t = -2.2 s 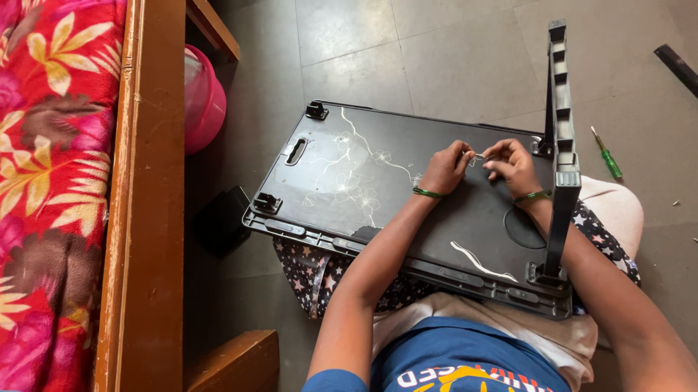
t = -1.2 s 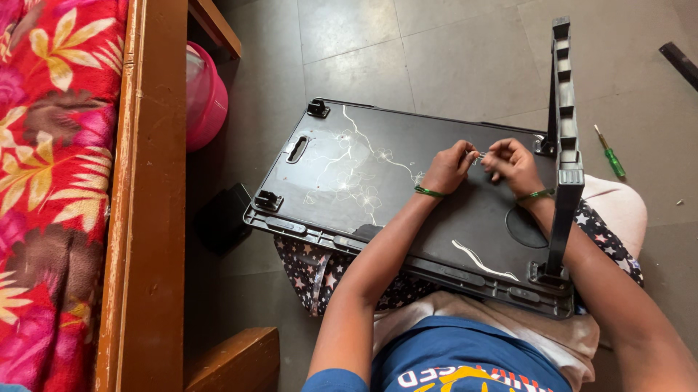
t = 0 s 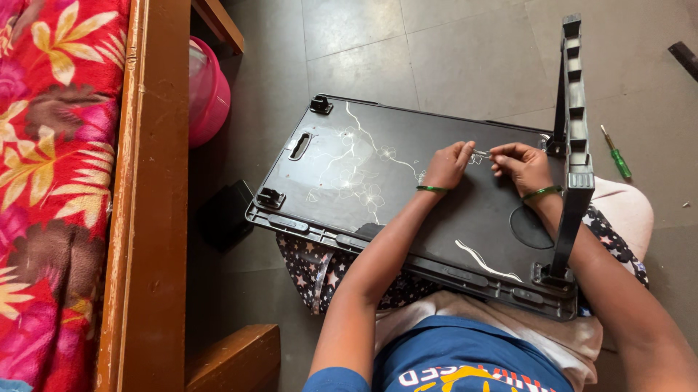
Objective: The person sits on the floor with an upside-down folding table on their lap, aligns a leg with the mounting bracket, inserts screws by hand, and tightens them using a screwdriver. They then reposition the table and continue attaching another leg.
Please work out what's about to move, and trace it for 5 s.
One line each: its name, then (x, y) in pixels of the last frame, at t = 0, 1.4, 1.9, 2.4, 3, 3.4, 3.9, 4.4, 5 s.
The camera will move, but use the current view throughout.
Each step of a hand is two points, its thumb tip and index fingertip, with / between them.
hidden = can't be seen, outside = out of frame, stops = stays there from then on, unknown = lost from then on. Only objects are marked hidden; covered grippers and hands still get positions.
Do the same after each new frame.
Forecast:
black folding table with flower print: (412, 199) (421, 215) (423, 208) (446, 197) (462, 149) (463, 142) (455, 147) (452, 144) (445, 179)
small silver screw: (482, 154) (474, 177) (523, 170) (622, 212) (590, 235) (585, 252) (579, 277) (601, 265) (587, 302)
left hand: (473, 140)/(465, 153) (475, 300)/(475, 261) (471, 263)/(483, 238) (468, 250)/(476, 236) (483, 227)/(501, 209) (492, 225)/(508, 201) (487, 237)/(496, 217) (487, 232)/(494, 216) (489, 269)/(511, 231)
right hand: (493, 153)/(489, 147) (479, 184)/(467, 175) (526, 177)/(518, 168) (657, 212)/(652, 192) (650, 208)/(645, 185) (667, 239)/(627, 218) (633, 260)/(609, 245) (619, 235)/(639, 230) (631, 202)/(618, 202)

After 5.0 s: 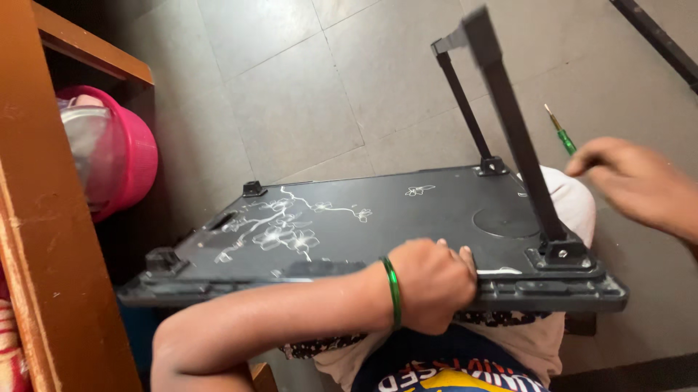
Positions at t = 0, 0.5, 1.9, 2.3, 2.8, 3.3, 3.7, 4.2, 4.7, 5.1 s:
black folding table with flower print: (376, 226) (384, 249) (384, 234) (393, 229) stops
left hand: (441, 300)/(460, 251) (465, 319)/(472, 288) (517, 311)/(511, 297) (518, 317)/(514, 299) (524, 320)/(521, 299) stops
right hand: (584, 177)/(572, 177) (492, 234)/(488, 225) (532, 284)/(525, 278) (530, 294)/(523, 289) (533, 292)/(526, 282) (536, 294)/(534, 282) (538, 296)/(536, 281) (535, 294)/(530, 278) (533, 295)/(529, 280) (540, 294)/(531, 288)

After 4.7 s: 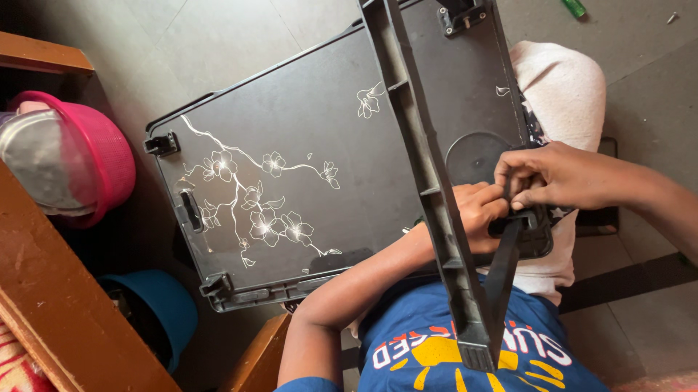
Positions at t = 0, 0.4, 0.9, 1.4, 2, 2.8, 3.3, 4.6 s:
right hand: (509, 207)/(505, 191) (517, 204)/(509, 198) (514, 205)/(519, 195) (522, 199)/(509, 189) (513, 203)/(522, 198) (516, 192)/(499, 170) (513, 187)/(493, 165) (514, 174)/(547, 196)

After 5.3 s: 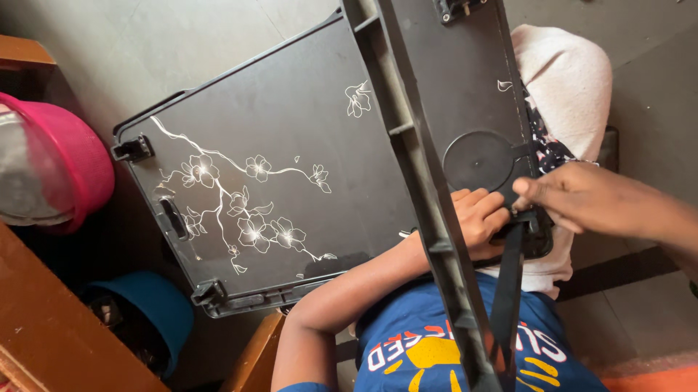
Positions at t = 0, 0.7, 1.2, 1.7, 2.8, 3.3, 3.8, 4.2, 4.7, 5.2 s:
black folding table with flower print: (336, 166) (338, 163) (338, 164) (337, 165) (343, 175) (335, 167) (328, 156) stops
green-handled screwdriver: hidden hidden hidden hidden outside outside (534, 205) (529, 212) (529, 217) (520, 215)
left hand: (501, 241)/(496, 222) (507, 238)/(499, 220) (504, 241)/(498, 220) (505, 240)/(500, 219) (512, 193)/(511, 165) (501, 154)/(496, 124) (473, 136)/(479, 127) (469, 130)/(487, 126) stops
right hand: (520, 185)/(532, 218) (531, 192)/(557, 221) (529, 208)/(563, 231) (542, 201)/(539, 227) outside outside (536, 201)/(549, 193) (529, 205)/(545, 195) (527, 211)/(544, 200) (520, 210)/(535, 199)

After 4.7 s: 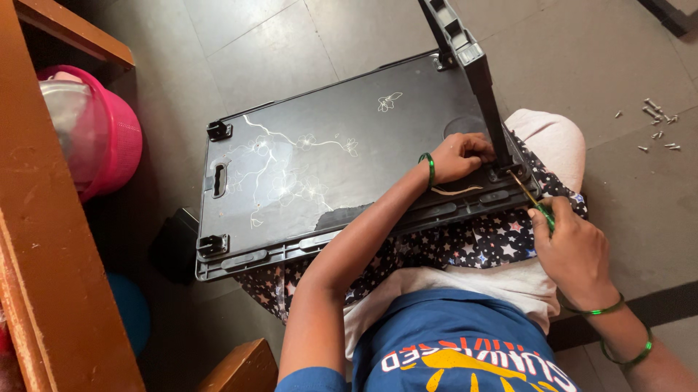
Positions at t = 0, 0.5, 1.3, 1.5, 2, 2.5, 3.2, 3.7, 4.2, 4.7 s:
green-handled screwdriver: (539, 206) (532, 205) (517, 187) (509, 177) (513, 182) (513, 176) (509, 176) (517, 188) (514, 182) (520, 186)
left hand: (475, 162)/(495, 159) (478, 163)/(495, 159) (496, 157)/(489, 145) (494, 157)/(487, 145) (487, 158)/(478, 145) stops
right hand: (534, 212)/(546, 207) (528, 212)/(539, 206) (507, 184)/(521, 190) (509, 180)/(519, 184) (511, 189)/(521, 190) (518, 179)/(526, 173) (512, 179)/(513, 189) (513, 193)/(523, 188) (521, 180)/(521, 178) (525, 194)/(531, 191)

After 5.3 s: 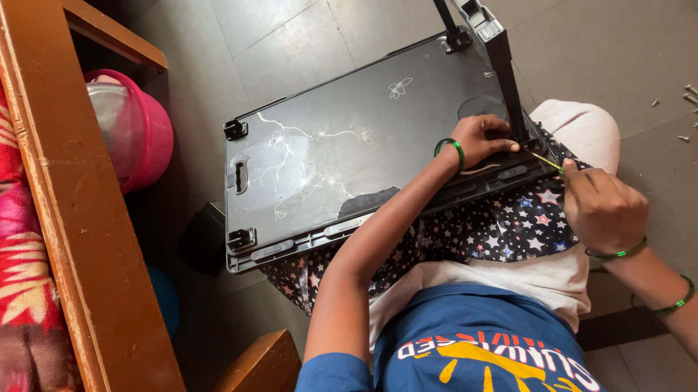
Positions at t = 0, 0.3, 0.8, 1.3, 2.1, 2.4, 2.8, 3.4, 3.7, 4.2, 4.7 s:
green-handled screwdriver: (557, 168) (559, 168) (549, 174) (555, 177) (545, 171) (553, 171) (548, 170) (557, 171) (548, 168) (541, 169) (547, 166)
left hand: (515, 147)/(510, 133) (516, 148)/(510, 134) (517, 147)/(512, 130) (516, 152)/(515, 133) (512, 151)/(511, 133) (516, 150)/(513, 131) (511, 150)/(509, 133) (511, 147)/(510, 129) (508, 144)/(508, 132) (495, 136)/(507, 131) (493, 133)/(509, 125)
right hand: (570, 176)/(570, 164) (571, 176)/(571, 167) (550, 180)/(556, 182) (559, 183)/(564, 173) (549, 175)/(550, 171) (560, 181)/(566, 178) (551, 180)/(563, 182) (562, 180)/(572, 177) (560, 179)/(566, 184) (548, 172)/(541, 184) (548, 171)/(562, 183)

